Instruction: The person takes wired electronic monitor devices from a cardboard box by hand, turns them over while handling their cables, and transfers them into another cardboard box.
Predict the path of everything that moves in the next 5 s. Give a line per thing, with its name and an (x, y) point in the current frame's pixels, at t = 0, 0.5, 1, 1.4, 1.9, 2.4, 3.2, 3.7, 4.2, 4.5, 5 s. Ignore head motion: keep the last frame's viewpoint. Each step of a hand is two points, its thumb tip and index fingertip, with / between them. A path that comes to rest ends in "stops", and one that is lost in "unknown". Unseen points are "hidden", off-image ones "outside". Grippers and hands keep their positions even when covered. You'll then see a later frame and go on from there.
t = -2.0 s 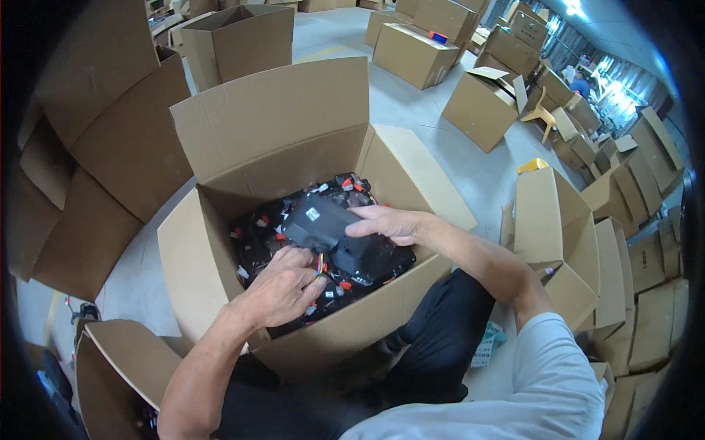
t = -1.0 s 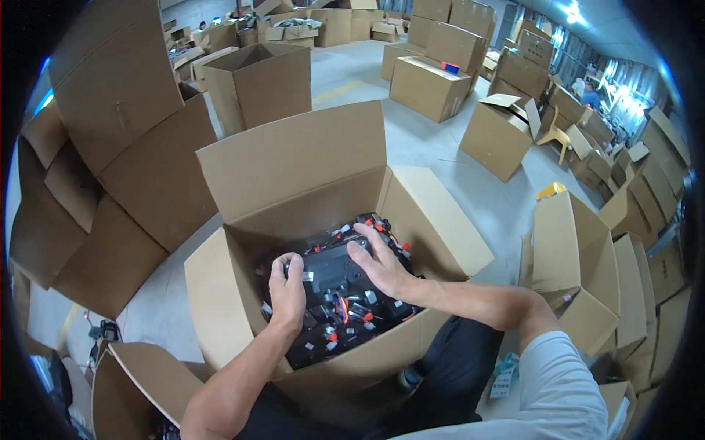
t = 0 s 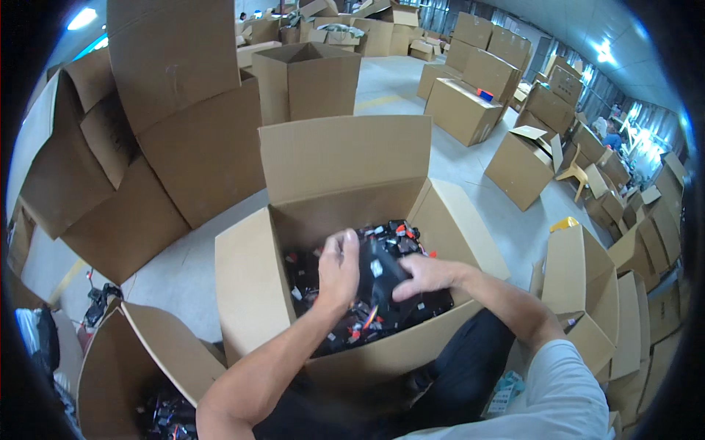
black wired monitor pair: (380, 280) (376, 218) hidden hidden hidden hidden hidden hidden hidden hidden hidden
black wired monitor pair: hidden hidden hidden hidden hidden (187, 411) (148, 407) (204, 190) (434, 181) (398, 194) (397, 191)
left hand: (358, 234)/(354, 239) (407, 311)/(396, 304) (404, 285)/(393, 265) (386, 276)/(368, 250) (291, 348)/(285, 339) (192, 410)/(172, 396) (145, 427)/(142, 434) (140, 304)/(121, 290) (424, 221)/(414, 212) (404, 239)/(395, 239) (389, 224)/(380, 234)
right hand: (395, 293)/(387, 281) (391, 210)/(382, 220) (233, 290)/(239, 287) (266, 335)/(259, 327) (357, 327)/(352, 319) (401, 281)/(401, 270) (393, 277)/(396, 268) (354, 231)/(321, 260) (435, 183)/(405, 181) (413, 185)/(385, 199) (400, 213)/(392, 215)

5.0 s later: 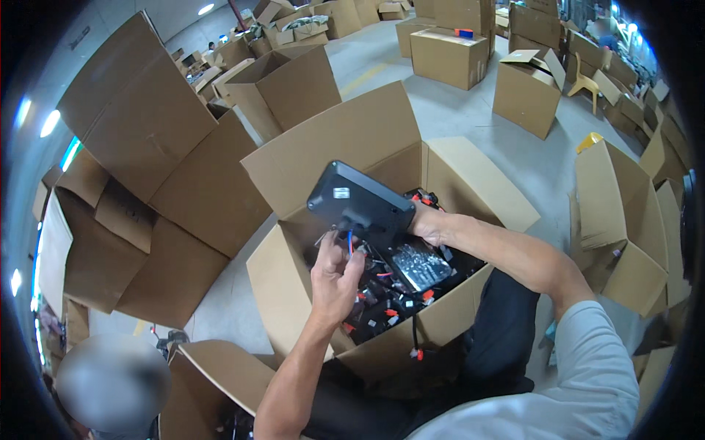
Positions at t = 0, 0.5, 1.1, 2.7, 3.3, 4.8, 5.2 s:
black wired monitor pair: (366, 211) (394, 248) (382, 247) (371, 239) (349, 228) (373, 183) (356, 256)
left hand: (359, 256)/(354, 266) (362, 277)/(353, 287) (364, 263)/(359, 269) (330, 231)/(358, 237) (323, 231)/(328, 224) (331, 255)/(325, 250) (305, 233)/(318, 233)
right hand: (379, 230)/(374, 231) (387, 213)/(385, 224) (374, 204)/(374, 216) (385, 200)/(376, 208) (365, 227)/(364, 235) (385, 187)/(386, 170) (377, 251)/(367, 231)

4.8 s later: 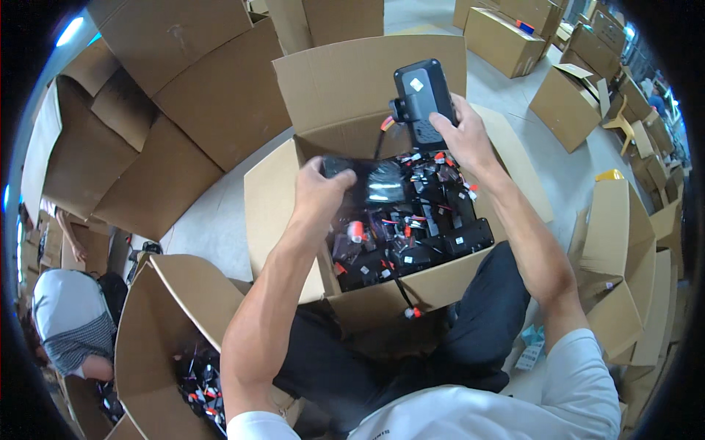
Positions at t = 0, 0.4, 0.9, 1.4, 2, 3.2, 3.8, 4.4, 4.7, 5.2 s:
black wired monitor pair: (421, 108) (382, 178) (381, 159) (375, 175) (438, 118) hidden hidden hidden hidden hidden
left hand: (350, 173)/(343, 166) (330, 135)/(343, 142) (358, 140)/(352, 139) (312, 143)/(343, 161) (422, 229)/(420, 230) (346, 155)/(324, 151) (149, 322)/(153, 324) (247, 336)/(243, 328) (250, 340)/(250, 340) (117, 325)/(112, 314)
right hand: (433, 116)/(436, 102) (414, 174)/(403, 153) (413, 132)/(420, 111) (388, 153)/(393, 146) (465, 112)/(456, 119) (370, 204)/(372, 200) (440, 207)/(440, 201) (424, 213)/(427, 212) (425, 208)/(429, 206) (413, 202)/(412, 197)

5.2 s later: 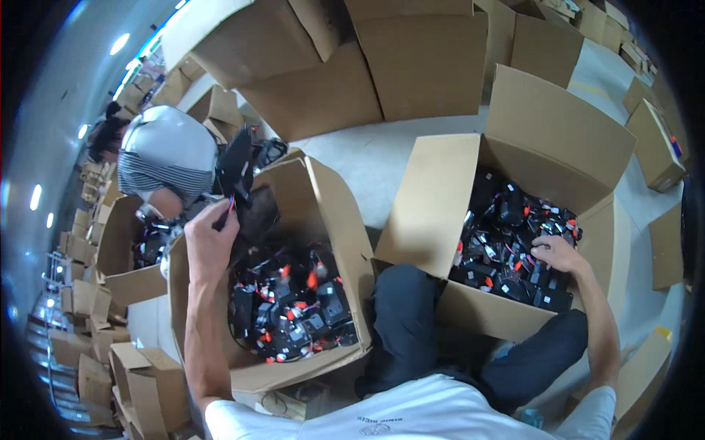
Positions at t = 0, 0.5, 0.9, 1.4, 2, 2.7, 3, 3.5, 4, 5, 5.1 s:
black wired monitor pair: (240, 176) (555, 172) (493, 173) (538, 196) (532, 201) (522, 217) (521, 219) (517, 208) (584, 191) (520, 207) (516, 209)
left hand: (233, 216)/(231, 203) (540, 193)/(537, 182) (485, 160)/(483, 163) (535, 205)/(537, 187) (535, 222)/(546, 196) (531, 195)/(526, 186) (528, 195)/(519, 193) (528, 181)/(522, 179) (532, 247)/(528, 240) (515, 210)/(504, 200) (521, 217)/(512, 205)
right hand: (536, 251)/(536, 246) (595, 169)/(563, 165) (596, 210)/(588, 205) (553, 203)/(547, 201) (575, 203)/(561, 208) (566, 200)/(546, 207) (564, 212)/(553, 211) (565, 214)/(555, 211) (607, 198)/(599, 194) (529, 205)/(524, 215) (527, 205)/(523, 214)

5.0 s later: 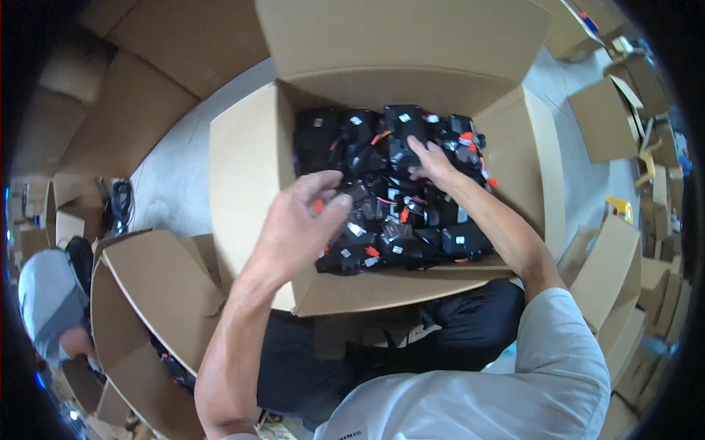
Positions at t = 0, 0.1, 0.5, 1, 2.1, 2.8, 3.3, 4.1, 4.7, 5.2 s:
black wired monitor pair: (405, 134) (402, 138) (412, 137) (423, 134) (423, 134) hidden hidden hidden hidden hidden
black wired monitor pair: hidden hidden hidden hidden (111, 413) (482, 235) (464, 194) (427, 165) (449, 154) (386, 159)
left hand: (350, 202)/(337, 179) (365, 211)/(352, 183) (367, 250)/(360, 220) (156, 322)/(148, 319) (93, 418)/(94, 410) (444, 225)/(448, 222) (429, 213)/(425, 207) (433, 261)/(448, 193) (445, 191)/(412, 147) (320, 152)/(289, 128)
right hand: (410, 140)/(410, 150) (408, 140)/(409, 148) (425, 201)/(428, 193) (471, 244)/(474, 253) (468, 265)/(469, 241) (510, 142)/(452, 167) (454, 137)/(415, 151) (430, 158)/(402, 158) (447, 163)/(434, 155) (424, 182)/(420, 169)

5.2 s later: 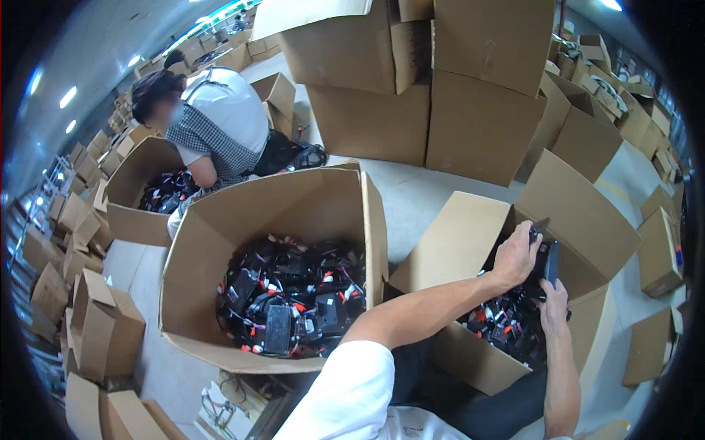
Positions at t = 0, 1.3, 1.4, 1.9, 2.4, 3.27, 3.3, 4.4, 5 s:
black wired monitor pair: (545, 258) (546, 263) (545, 264) (544, 265) (555, 257) (554, 267) (556, 265) (619, 268) (565, 301)
left hand: (542, 237)/(533, 224) (548, 245)/(538, 238) (547, 246)/(537, 239) (545, 246)/(535, 240) (532, 228)/(523, 225) (551, 256)/(542, 254) (552, 256)/(543, 253) (537, 326)/(535, 322) (556, 255)/(551, 256)
right hand: (546, 282)/(546, 278) (549, 281)/(548, 282) (548, 282)/(547, 283) (547, 282)/(545, 281) (563, 276)/(567, 268) (577, 274)/(574, 270) (576, 275)/(577, 270) (629, 284)/(620, 278) (574, 301)/(569, 299)

